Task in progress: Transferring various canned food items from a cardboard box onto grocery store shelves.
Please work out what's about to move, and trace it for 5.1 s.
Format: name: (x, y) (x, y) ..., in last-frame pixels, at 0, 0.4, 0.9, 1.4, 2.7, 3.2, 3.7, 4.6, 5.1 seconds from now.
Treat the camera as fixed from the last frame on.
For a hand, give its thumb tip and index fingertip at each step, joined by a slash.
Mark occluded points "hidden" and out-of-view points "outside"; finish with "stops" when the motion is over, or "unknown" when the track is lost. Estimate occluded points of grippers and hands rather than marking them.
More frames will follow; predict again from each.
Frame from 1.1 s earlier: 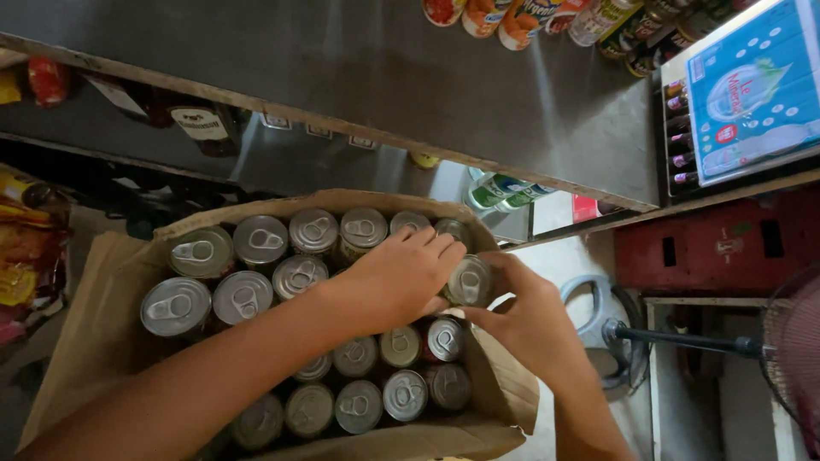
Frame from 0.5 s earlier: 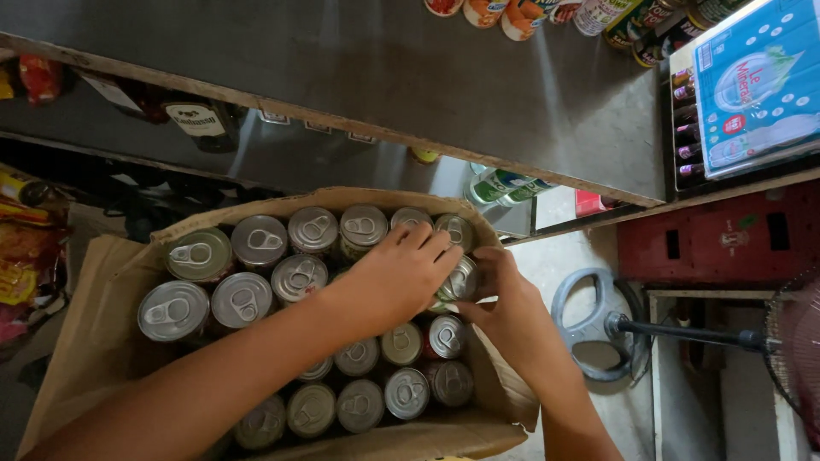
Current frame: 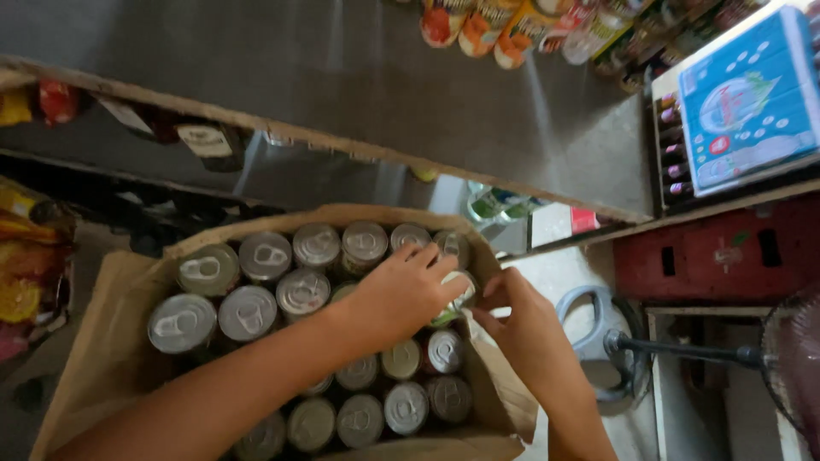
red-label can with silver lid: hidden hidden outside outside hidden hidden (120, 330) (170, 410) (165, 421)
left hand: (433, 301)/(454, 287) (437, 301)/(453, 286) (446, 248)/(464, 206) unknown
right hand: (472, 314)/(493, 293) (473, 308)/(488, 290) (496, 228)/(513, 199) unknown

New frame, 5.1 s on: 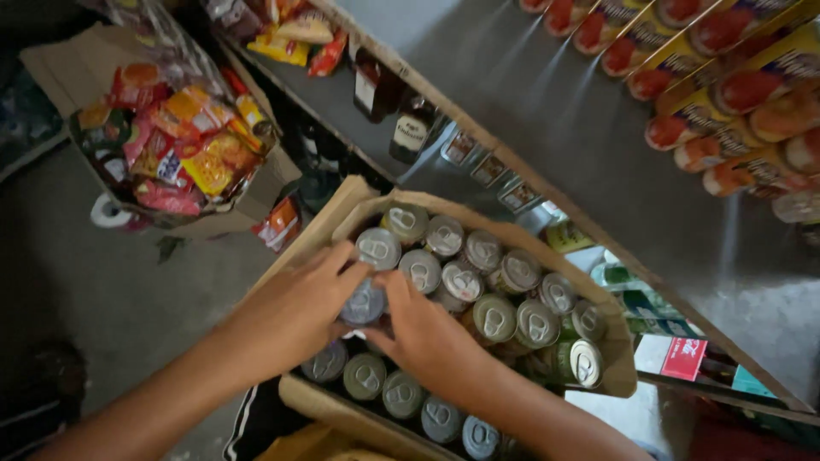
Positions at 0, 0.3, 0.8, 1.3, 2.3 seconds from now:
left hand: (344, 328)/(371, 278) (349, 297)/(378, 234) outside unknown
right hand: (365, 335)/(376, 282) (386, 326)/(397, 270) outside outside outside

